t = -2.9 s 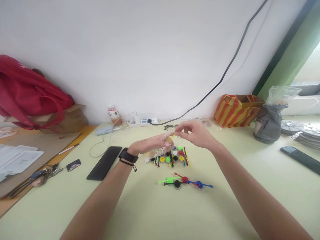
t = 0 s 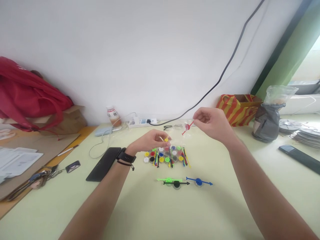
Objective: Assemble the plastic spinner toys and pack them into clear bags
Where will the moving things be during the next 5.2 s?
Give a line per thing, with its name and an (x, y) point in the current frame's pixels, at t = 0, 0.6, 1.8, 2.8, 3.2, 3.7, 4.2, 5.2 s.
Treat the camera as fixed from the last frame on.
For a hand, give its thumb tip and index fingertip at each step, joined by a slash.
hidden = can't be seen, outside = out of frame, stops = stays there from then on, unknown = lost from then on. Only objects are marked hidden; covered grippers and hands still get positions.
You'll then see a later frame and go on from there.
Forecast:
clear plastic bag: (170, 140) (170, 140) (170, 141) (172, 137) (173, 133) (172, 131) (173, 129) (177, 143)
yellow spinner toy: (166, 140) (167, 139) (169, 143) (173, 144) (173, 139) (172, 140) (172, 136) (181, 146)
red spinner toy: (188, 127) (189, 125) (189, 129) (185, 129) (183, 127) (176, 128) (175, 130) (178, 145)
left hand: (172, 146)/(171, 144) (172, 145)/(171, 142) (171, 140)/(170, 138) (174, 138)/(172, 139) (173, 132)/(177, 128) (174, 129)/(176, 123) (173, 126)/(176, 123) (183, 153)/(184, 142)
right hand: (196, 123)/(195, 123) (198, 120)/(196, 120) (192, 122)/(194, 125) (190, 124)/(190, 124) (189, 122)/(189, 123) (184, 123)/(183, 123) (184, 128)/(183, 128) (181, 129)/(181, 129)

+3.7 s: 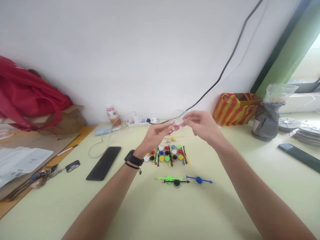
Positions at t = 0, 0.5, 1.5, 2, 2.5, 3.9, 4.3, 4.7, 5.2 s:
clear plastic bag: (173, 130) (174, 128) (177, 142) (163, 132) (167, 133) (175, 141) stops
yellow spinner toy: (172, 139) (173, 135) (181, 145) (167, 135) hidden hidden hidden hidden hidden
red spinner toy: (177, 127) (176, 129) (178, 144) (165, 137) (167, 135) (176, 143) stops
green spinner toy: (168, 179) (168, 179) (168, 179) (168, 179) (166, 158) (184, 130) (183, 132) (181, 142) (181, 142)
left hand: (174, 128)/(176, 122) (173, 125)/(176, 122) (183, 152)/(184, 141) (171, 138)/(168, 132) (172, 142)/(171, 135) (176, 153)/(178, 144) (177, 151)/(178, 145) (177, 153)/(180, 146) (178, 152)/(181, 142)
right hand: (184, 122)/(183, 122) (185, 127)/(183, 127) (181, 128)/(181, 128) (177, 177)/(180, 175) (175, 154)/(172, 161) (190, 121)/(189, 121) (188, 124)/(189, 127) (188, 133)/(187, 136) (185, 127)/(189, 133)

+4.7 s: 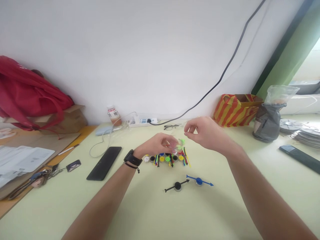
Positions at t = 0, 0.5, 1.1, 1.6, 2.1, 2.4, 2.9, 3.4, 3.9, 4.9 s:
clear plastic bag: (177, 143) (177, 141) (182, 139) (167, 150) (170, 160) (171, 160) (171, 160) (167, 157) (165, 155) (164, 156)
red spinner toy: (176, 145) (176, 143) (183, 140) (167, 152) hidden hidden hidden hidden hidden hidden
green spinner toy: (182, 142) (181, 143) (185, 139) (167, 148) (175, 165) (175, 164) (175, 163) (170, 157) stops
black spinner toy: (178, 185) (178, 185) (178, 185) (177, 188) (171, 205) (170, 202) (178, 214) (185, 153) (166, 128) (159, 161)
left hand: (177, 153)/(180, 146) (178, 152)/(181, 142) (190, 152)/(190, 141) (174, 159)/(167, 158) (175, 173)/(176, 170) (180, 173)/(177, 167) (181, 172)/(177, 165) (176, 164)/(173, 160) (174, 162)/(169, 155) (173, 161)/(167, 161)
right hand: (189, 134)/(187, 136) (186, 127)/(190, 134) (190, 116)/(190, 119) (175, 187)/(176, 190) (180, 193)/(179, 194) (169, 203)/(167, 200) (176, 209)/(174, 215) (180, 149)/(185, 151) (170, 121)/(168, 115) (172, 131)/(177, 139)

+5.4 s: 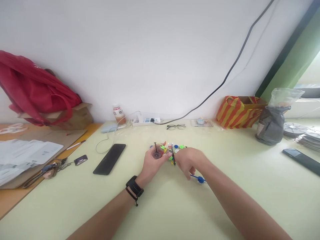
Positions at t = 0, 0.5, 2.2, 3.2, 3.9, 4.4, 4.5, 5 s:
clear plastic bag: (161, 149) (167, 153) (176, 154) (178, 165) (175, 179) (179, 185) (179, 184) (178, 179)
yellow spinner toy: hidden hidden hidden hidden (176, 184) (179, 193) (179, 192) (178, 187)
red spinner toy: hidden hidden hidden hidden (173, 183) (176, 193) (176, 193) (176, 189)
green spinner toy: (163, 148) (169, 153) (178, 153) (179, 166) (178, 177) (181, 183) (181, 183) (180, 179)
black spinner toy: (157, 154) (161, 158) (168, 157) hidden (168, 179) (171, 189) (171, 187) (171, 182)
blue spinner toy: (201, 179) (179, 151) (181, 150) (184, 164) (183, 177) (189, 186) (189, 184) (187, 180)
white spinner toy: hidden hidden hidden hidden (174, 189) (178, 198) (178, 196) (178, 192)
left hand: (171, 154)/(166, 146) (175, 160)/(169, 158) (180, 170)/(175, 153) (178, 160)/(184, 168) (180, 164)/(178, 162) (180, 172)/(175, 168) (181, 172)/(176, 168) (174, 159)/(173, 160)
right hand: (192, 182)/(188, 176) (188, 142)/(185, 141) (186, 144)/(185, 151) (189, 159)/(186, 156) (179, 164)/(182, 164) (184, 169)/(185, 168) (185, 169)/(184, 168) (185, 159)/(183, 162)

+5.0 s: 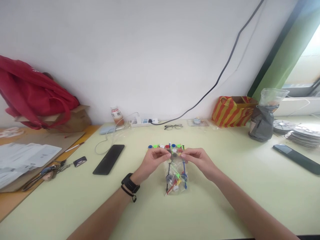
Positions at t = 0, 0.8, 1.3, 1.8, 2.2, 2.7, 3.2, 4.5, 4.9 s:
clear plastic bag: (176, 175) (174, 172) (173, 171) (174, 170) (174, 167) (173, 166) stops
yellow spinner toy: (176, 183) (174, 180) (174, 178) (176, 177) (176, 173) (174, 172) stops
red spinner toy: (174, 185) (171, 179) (171, 178) (172, 177) (172, 174) (171, 172) stops
green spinner toy: (178, 176) (175, 173) (175, 172) (175, 170) (176, 168) (175, 166) stops
black spinner toy: (169, 179) (166, 175) (166, 173) (166, 172) (167, 169) (166, 168) stops
blue spinner toy: (184, 177) (181, 175) (181, 174) (181, 172) (182, 169) (181, 168) (180, 167) stops
white spinner toy: (175, 188) (172, 184) (172, 184) (173, 182) (173, 179) (171, 177) (171, 176) (171, 173) (171, 174)
left hand: (172, 157)/(171, 158) (168, 152)/(169, 152) (170, 153)/(170, 149) (167, 153)/(166, 152) (165, 151)/(167, 150) (165, 151)/(167, 151) (167, 153)/(167, 148) (167, 155)/(166, 154) (167, 153)/(167, 156)
right hand: (182, 156)/(181, 159) (186, 149)/(182, 154) (182, 153)/(180, 151) (184, 152)/(180, 150) (185, 151)/(182, 151) (186, 151)/(181, 152) (183, 151)/(180, 148) (185, 153)/(182, 154) (183, 151)/(182, 155)

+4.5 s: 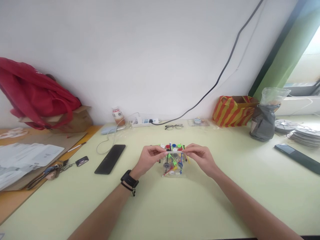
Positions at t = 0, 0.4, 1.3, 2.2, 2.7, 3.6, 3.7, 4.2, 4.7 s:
clear plastic bag: (173, 164) (173, 164) (173, 169) (174, 171) (175, 177) (182, 199) (183, 201) (227, 185) hidden
yellow spinner toy: (175, 169) (175, 170) (175, 173) (176, 174) (177, 181) (184, 205) (185, 207) (228, 188) hidden
red spinner toy: (171, 169) (171, 170) (170, 174) (171, 173) (172, 180) (178, 205) (180, 206) (223, 186) hidden
green spinner toy: (174, 163) (174, 164) (175, 168) (177, 169) (178, 176) (184, 197) (186, 199) (229, 183) hidden
black spinner toy: (166, 165) (166, 166) (166, 170) (168, 170) (169, 176) (173, 197) (175, 199) (216, 179) hidden
blue spinner toy: (181, 165) (180, 165) (180, 169) (182, 172) (183, 177) (192, 200) (193, 202) (237, 188) hidden
white spinner toy: (171, 173) (171, 173) (170, 177) (171, 177) (173, 185) (180, 210) (182, 212) (223, 191) hidden
left hand: (168, 154)/(167, 154) (167, 152)/(167, 156) (170, 156)/(171, 157) (172, 158)/(172, 160) (177, 165)/(176, 164) (180, 181)/(176, 182) (181, 183)/(177, 184) (178, 173)/(175, 176) (179, 169)/(176, 174)
right hand: (186, 152)/(182, 153) (183, 151)/(183, 155) (181, 155)/(180, 157) (184, 162)/(183, 155) (180, 165)/(181, 168) (185, 181)/(191, 185) (187, 183)/(193, 187) (230, 169)/(237, 175) unknown

